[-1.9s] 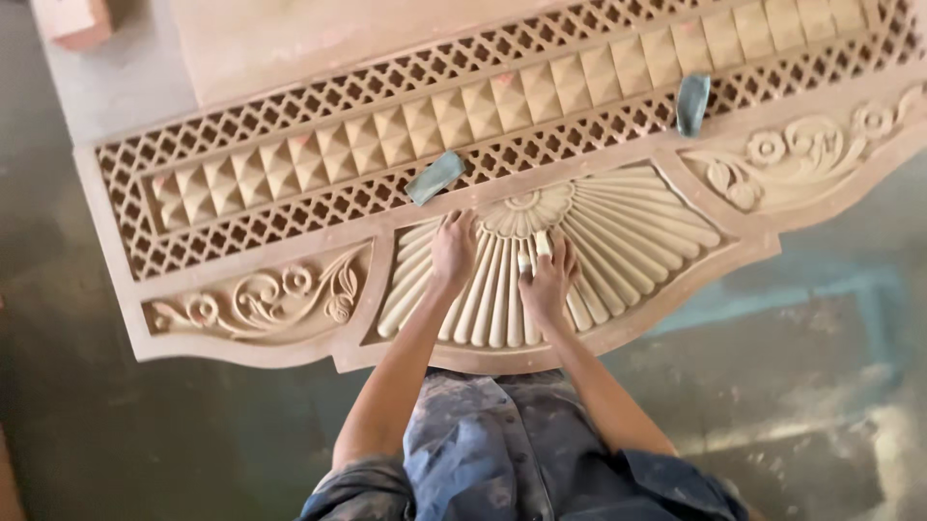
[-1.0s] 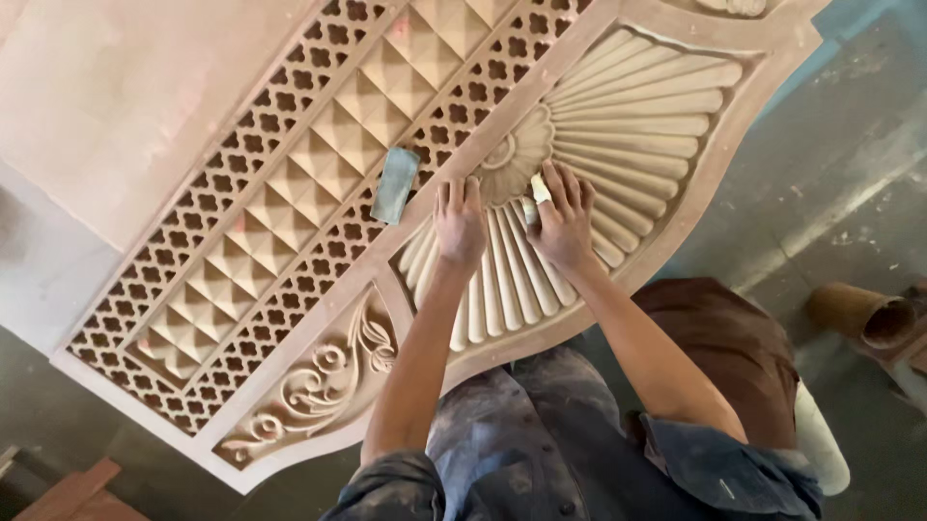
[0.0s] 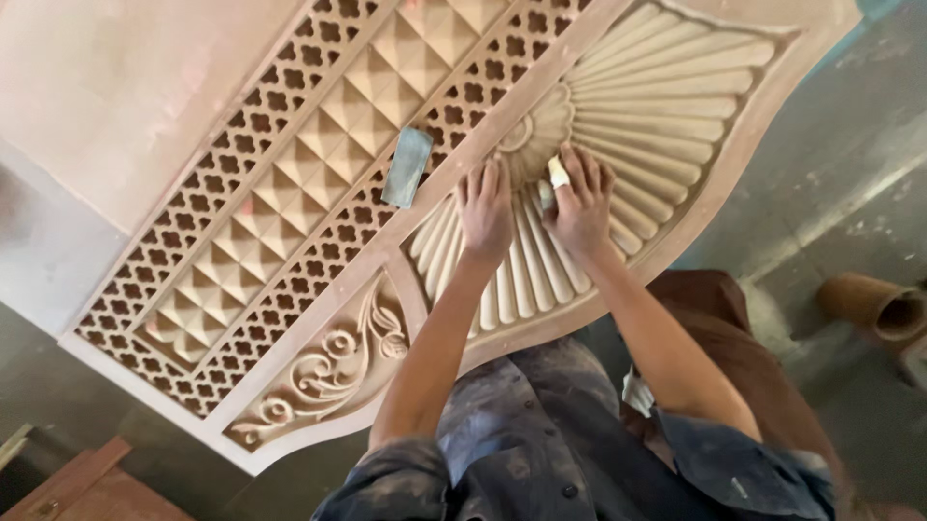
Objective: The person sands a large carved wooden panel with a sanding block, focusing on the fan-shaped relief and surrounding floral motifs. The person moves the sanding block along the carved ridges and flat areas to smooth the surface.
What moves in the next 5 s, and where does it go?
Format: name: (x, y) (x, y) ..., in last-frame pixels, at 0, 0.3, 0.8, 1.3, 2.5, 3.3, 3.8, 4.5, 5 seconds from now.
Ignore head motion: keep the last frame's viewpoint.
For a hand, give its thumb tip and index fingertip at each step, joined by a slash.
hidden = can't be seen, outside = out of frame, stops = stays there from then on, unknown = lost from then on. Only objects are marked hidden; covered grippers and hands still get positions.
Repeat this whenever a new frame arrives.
small folded gray sandpaper piece: hidden hidden hidden hidden (493, 185) (496, 168) (507, 166) (525, 160) (528, 159)
left hand: (495, 202)/(492, 167) (499, 203)/(493, 166) (507, 198)/(501, 165) (508, 200)/(507, 169) (498, 220)/(498, 189) (506, 181)/(502, 176) (510, 180)/(505, 178) (511, 187)/(524, 180) (523, 175)/(525, 169)

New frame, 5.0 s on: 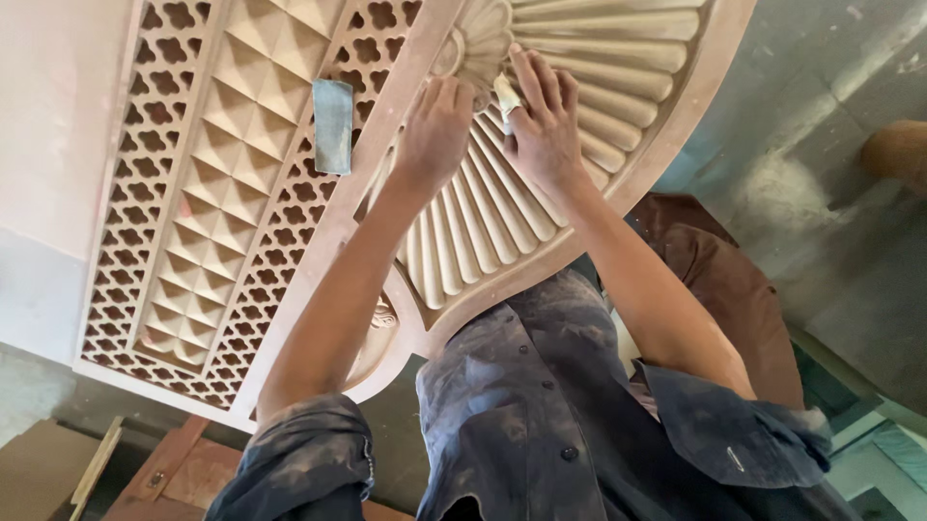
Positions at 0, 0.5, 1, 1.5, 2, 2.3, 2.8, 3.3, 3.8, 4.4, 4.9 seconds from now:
small folded gray sandpaper piece: (466, 87) (480, 79) (470, 89) (500, 29) hidden hidden hidden hidden hidden hidden (381, 120)
left hand: (466, 107)/(466, 100) (479, 98)/(480, 88) (488, 100)/(479, 92) (492, 73)/(500, 57) (495, 90)/(484, 78) (471, 105)/(463, 97) (405, 127)/(389, 113) (407, 100)/(412, 90) (399, 113)/(399, 101) (409, 94)/(408, 85) (392, 141)/(383, 127)
right hand: (512, 117)/(506, 93) (524, 117)/(522, 53) (527, 107)/(522, 59) (518, 99)/(529, 40) (510, 91)/(529, 39) (525, 105)/(525, 52) (531, 112)/(527, 49) (527, 103)/(525, 46) (525, 115)/(527, 58) (525, 111)/(527, 62) (520, 108)/(525, 61)

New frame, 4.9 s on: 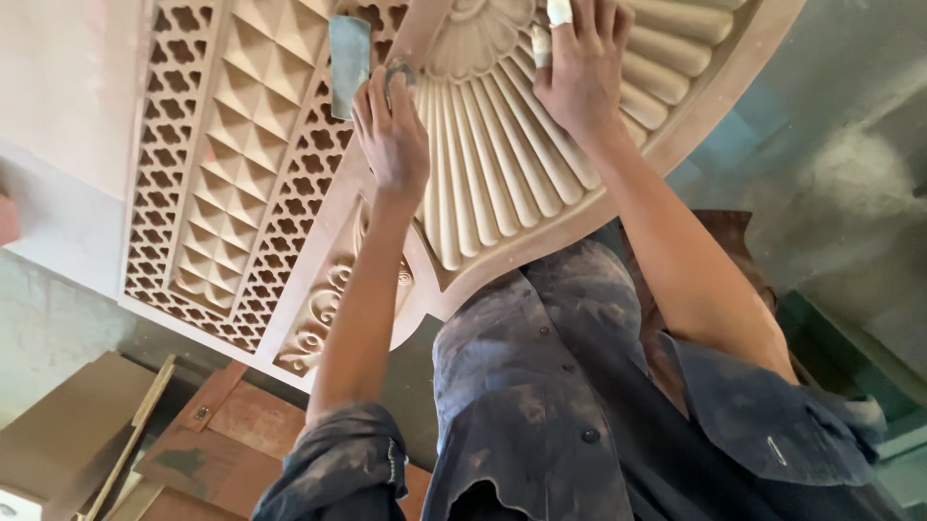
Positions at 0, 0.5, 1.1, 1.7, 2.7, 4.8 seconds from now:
small folded gray sandpaper piece: (398, 75) (396, 101) (422, 67) hidden hidden hidden
left hand: (409, 98)/(400, 82) (407, 105)/(401, 87) (430, 70)/(430, 52) (429, 76)/(427, 58) (437, 34)/(438, 14) unknown
right hand: (546, 62)/(551, 5) (548, 56)/(552, 7) (549, 80)/(548, 26) (544, 65)/(546, 14) (549, 59)/(552, 9) (543, 70)/(547, 32)

